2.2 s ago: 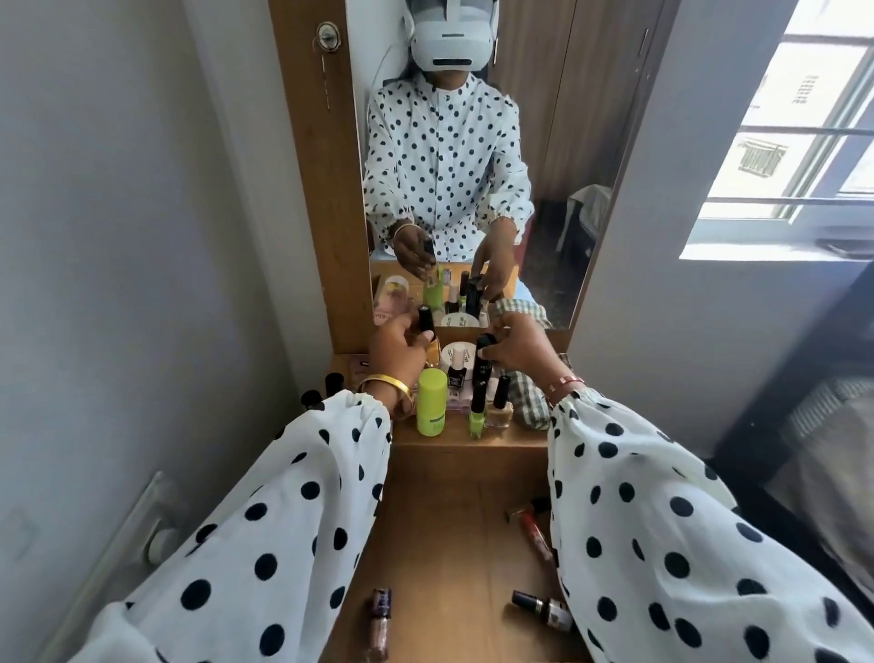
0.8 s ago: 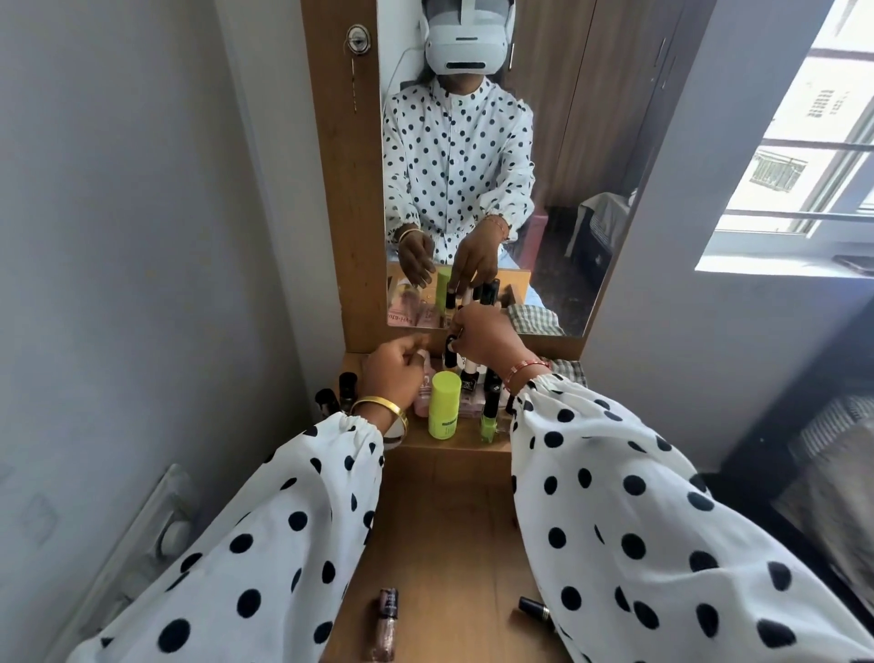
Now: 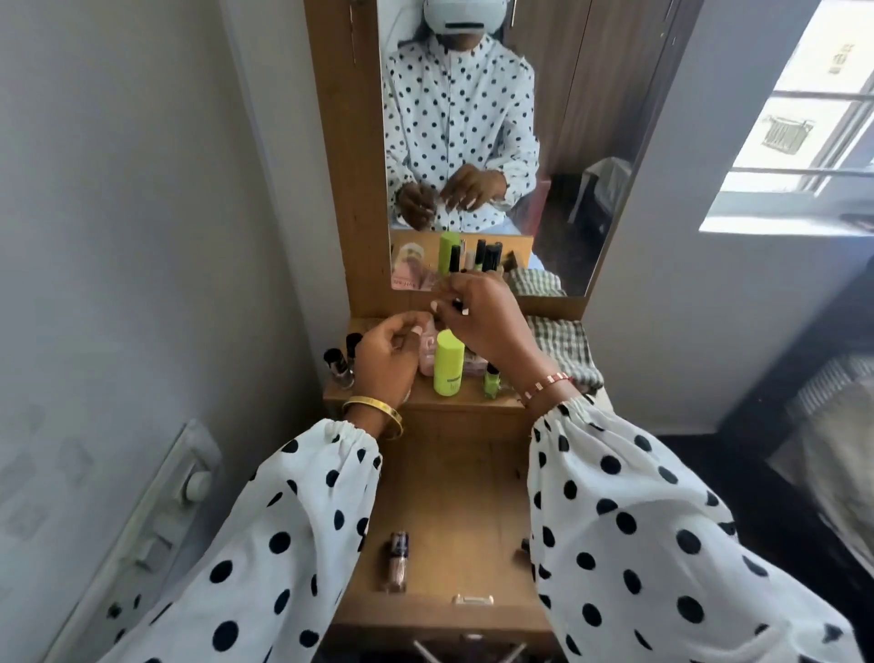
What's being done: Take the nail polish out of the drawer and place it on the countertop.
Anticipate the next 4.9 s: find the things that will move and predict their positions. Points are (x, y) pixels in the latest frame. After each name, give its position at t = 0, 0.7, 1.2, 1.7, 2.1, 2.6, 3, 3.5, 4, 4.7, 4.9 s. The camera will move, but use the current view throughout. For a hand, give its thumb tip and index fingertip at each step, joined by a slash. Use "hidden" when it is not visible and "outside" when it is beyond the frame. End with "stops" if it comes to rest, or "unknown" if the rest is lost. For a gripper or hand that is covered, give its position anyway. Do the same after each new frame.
rose glitter nail polish bottle: (397, 562) (396, 573) (412, 550) (428, 533) (424, 531) (430, 533) (441, 485) (475, 404) (475, 390) hidden hidden
white-labelled nail polish bottle with black cap: (526, 547) (526, 547) (526, 547) (526, 547) (510, 552) (491, 559) (476, 493) (525, 393) (501, 378) (514, 366) (518, 361)
left hand: (418, 328)/(423, 319) (381, 468)/(396, 460) (394, 494)/(407, 483) (410, 502)/(418, 501) (414, 501)/(419, 497) (422, 512)/(428, 497) (433, 466)/(436, 452) (473, 384)/(465, 370) (471, 391)/(473, 365) (465, 378)/(475, 353) (463, 381)/(476, 353)
right hand: (439, 303)/(438, 308) (396, 547)/(408, 533) (408, 534)/(409, 527) (415, 518)/(421, 511) (530, 546)/(526, 527) (487, 531)/(488, 520) (474, 473)/(476, 461) (526, 374)/(534, 362) (505, 356)/(511, 339) (518, 347)/(526, 334) (523, 341)/(532, 329)

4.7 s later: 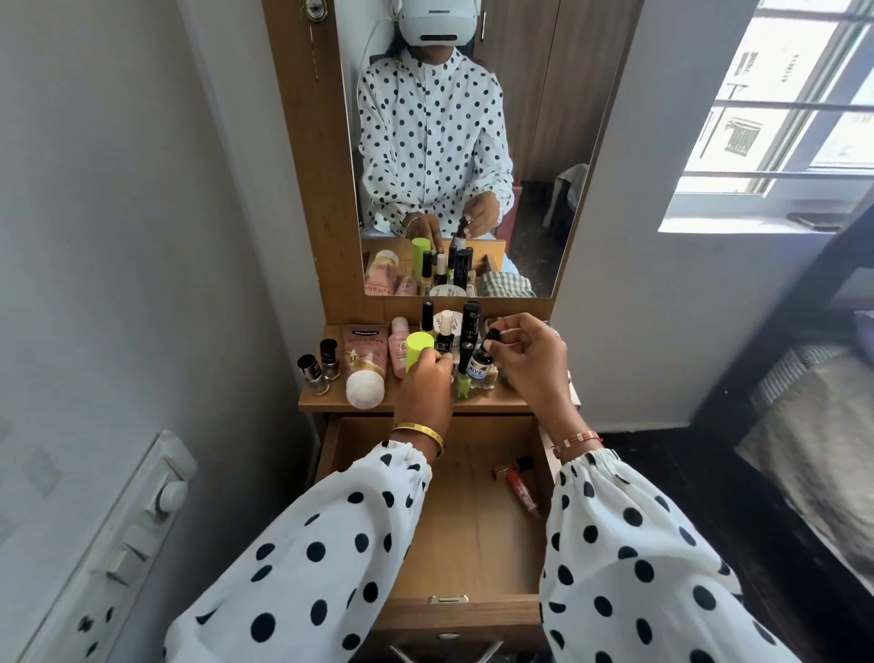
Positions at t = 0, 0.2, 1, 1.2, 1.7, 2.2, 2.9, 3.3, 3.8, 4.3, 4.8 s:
white-labelled nail polish bottle with black cap: (481, 360) (485, 354) (471, 319) (467, 327) (460, 337) stops
red-capped lip balm tube: (523, 493) (523, 493) (523, 493) (523, 493) (523, 493) (523, 493) hidden hidden (471, 488) (456, 480) (449, 454)
small clear lip gloss with black cap: (515, 468) (515, 468) (515, 468) (515, 468) (515, 468) (515, 468) (515, 468) (515, 468) (502, 466) (489, 464) (477, 462)
left hand: (437, 374)/(447, 350) (435, 377)/(447, 350) (430, 355)/(440, 342) (420, 352)/(430, 340) (418, 352)/(428, 339) (423, 354)/(433, 341) (455, 459)/(466, 454) (450, 476)/(462, 471) (460, 498)/(460, 483) (456, 493)/(461, 487) (451, 474)/(449, 460)
right hand: (486, 342)/(493, 329) (491, 336)/(498, 324) (482, 303)/(485, 290) (475, 318)/(465, 302) (473, 322)/(463, 318) (471, 318)/(467, 313) (509, 445)/(511, 453) (527, 483)/(517, 470) (470, 493)/(479, 480) (511, 479)/(506, 471) (473, 458)/(476, 452)

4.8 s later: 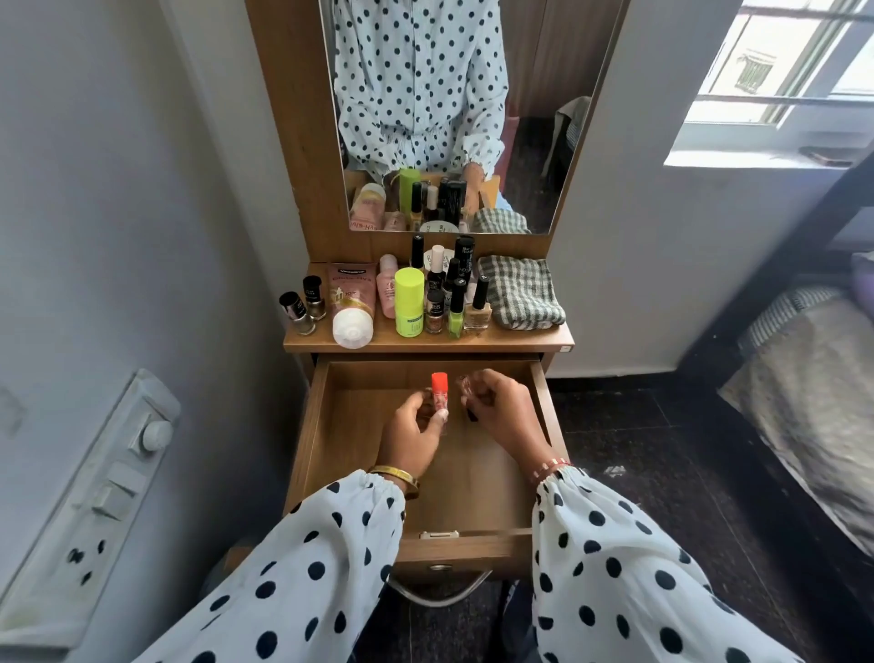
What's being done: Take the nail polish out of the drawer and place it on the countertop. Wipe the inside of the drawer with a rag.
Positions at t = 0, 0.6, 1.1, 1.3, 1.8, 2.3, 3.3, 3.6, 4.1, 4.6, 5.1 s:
red-capped lip balm tube: (440, 392) (385, 262) (382, 242) (389, 246) (398, 253) (406, 258) stops
small clear lip gloss with black cap: (468, 399) (416, 253) (455, 178) (473, 194) (479, 225) hidden hidden hidden hidden hidden hidden
checkered rag: (522, 293) (522, 293) (522, 293) (522, 293) (522, 293) (522, 293) (522, 293) (517, 275) (533, 279) (550, 284) (545, 349)
left hand: (442, 411)/(440, 399) (392, 271)/(380, 260) (386, 241)/(385, 261) (395, 241)/(385, 265) (402, 251)/(388, 262) (405, 258)/(397, 263) (419, 195)/(424, 196) (474, 227)/(485, 231) (497, 279)/(510, 283) (522, 291)/(522, 301) (508, 339)/(510, 338)
right hand: (464, 396)/(467, 391) (414, 259)/(418, 230) (468, 186)/(470, 165) (484, 202)/(492, 188) (484, 239)/(491, 231) (475, 253)/(471, 250) (515, 242)/(511, 247) (521, 288)/(550, 297) (542, 298)/(550, 290) (546, 308)/(562, 299) (534, 350)/(539, 342)

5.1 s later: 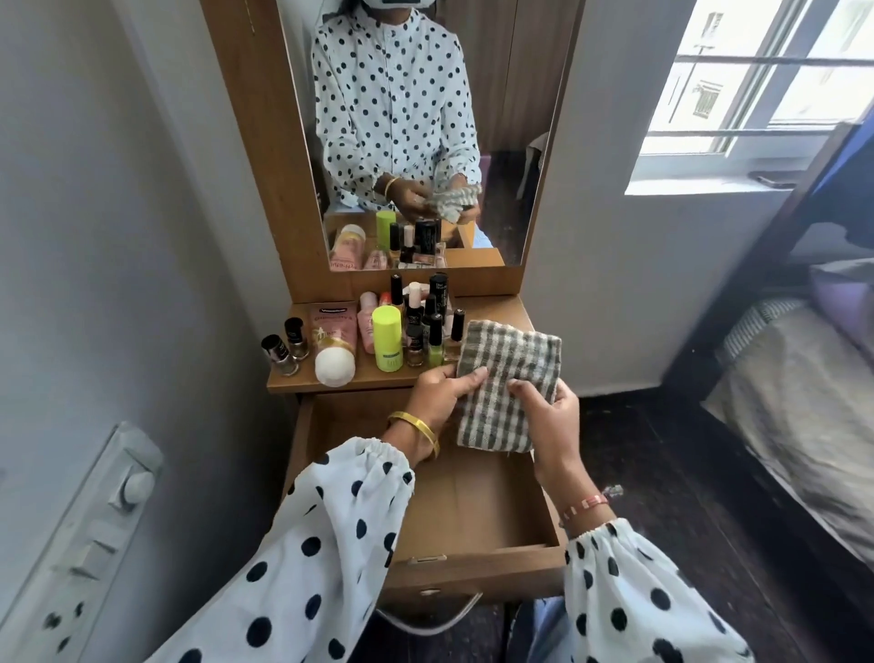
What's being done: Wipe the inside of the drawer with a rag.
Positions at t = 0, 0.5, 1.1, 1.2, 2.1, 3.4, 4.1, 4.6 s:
checkered rag: (507, 385) (455, 446) (432, 491) (427, 497) (440, 434) (401, 436) (344, 520) (461, 451)
left hand: (484, 371)/(487, 370) (389, 441)/(398, 446) (387, 455)/(395, 458) (382, 448)/(386, 451) (300, 462)/(295, 435) (300, 465)/(289, 434) (300, 466)/(295, 433) (308, 464)/(298, 430)
right hand: (510, 382)/(514, 374) (458, 463)/(462, 434) (438, 525)/(439, 483) (439, 515)/(433, 460) (458, 440)/(468, 428) (423, 451)/(425, 421) (333, 518)/(337, 482) (477, 450)/(475, 438)

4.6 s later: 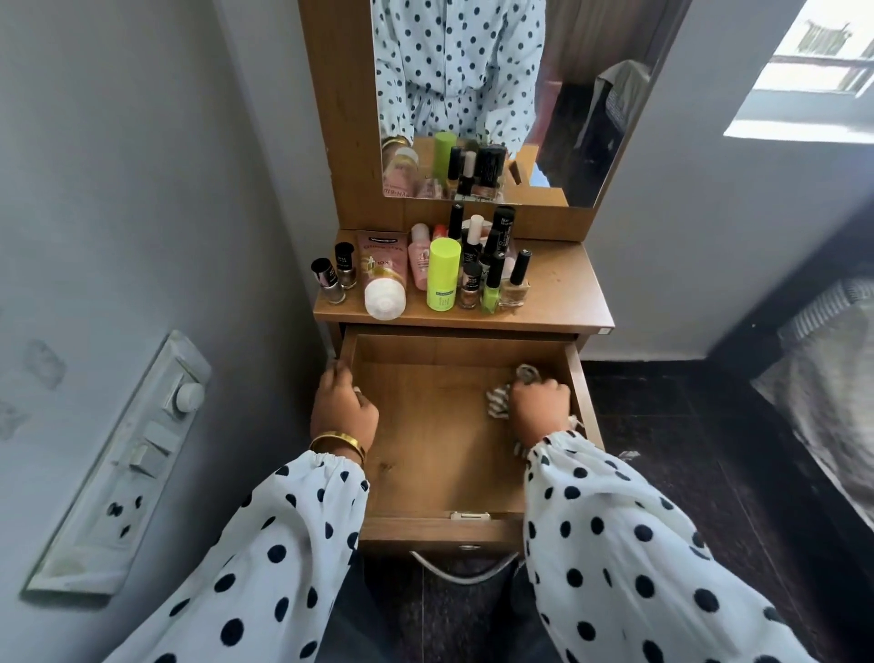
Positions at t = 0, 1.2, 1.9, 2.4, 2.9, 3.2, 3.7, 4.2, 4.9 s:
checkered rag: (516, 399) (491, 447) (514, 425) (375, 464) (392, 386) (500, 383) (427, 455) (371, 415) (376, 489)
left hand: (353, 393)/(343, 359) (344, 392)/(337, 370) (343, 390)/(340, 372) (344, 388)/(346, 370) (347, 395)/(333, 366) (361, 394)/(349, 357) (359, 388)/(349, 355) (331, 388)/(334, 370) (332, 386)/(335, 369)
right hand: (522, 400)/(520, 388) (489, 445)/(498, 414) (525, 433)/(523, 408) (371, 455)/(362, 438) (404, 387)/(399, 358) (513, 391)/(516, 362) (436, 461)/(441, 420) (359, 400)/(363, 388) (367, 494)/(358, 483)

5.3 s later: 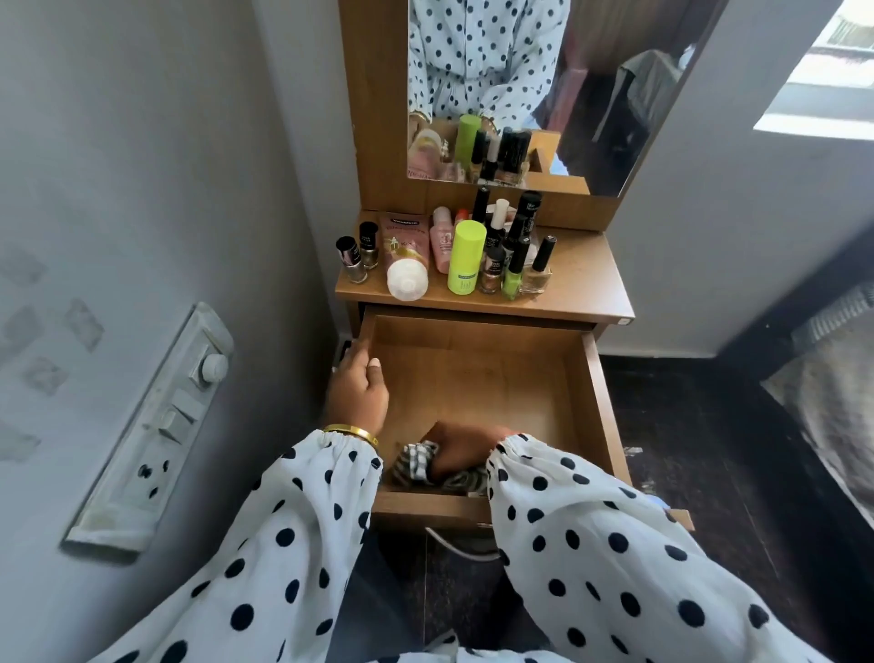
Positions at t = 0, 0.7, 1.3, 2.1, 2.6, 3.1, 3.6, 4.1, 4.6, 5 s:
checkered rag: (427, 466) (546, 424) (540, 414) (521, 370) (480, 344) (392, 382) (416, 364) (516, 382) (416, 466) (501, 445)
left hand: (371, 358)/(365, 338) (434, 390)/(437, 362) (423, 384)/(429, 360) (378, 373)/(382, 342) (364, 382)/(347, 337) (364, 379)/(351, 340) (366, 379)/(353, 342) (372, 376)/(355, 340) (375, 374)/(368, 342) (419, 375)/(427, 351)
right hand: (430, 474)/(426, 472) (543, 398)/(549, 392) (551, 400)/(555, 397) (536, 364)/(554, 355) (470, 360)/(506, 332) (398, 409)/(391, 385) (428, 374)/(417, 345) (521, 392)/(530, 368) (423, 455)/(402, 438) (492, 433)/(482, 435)

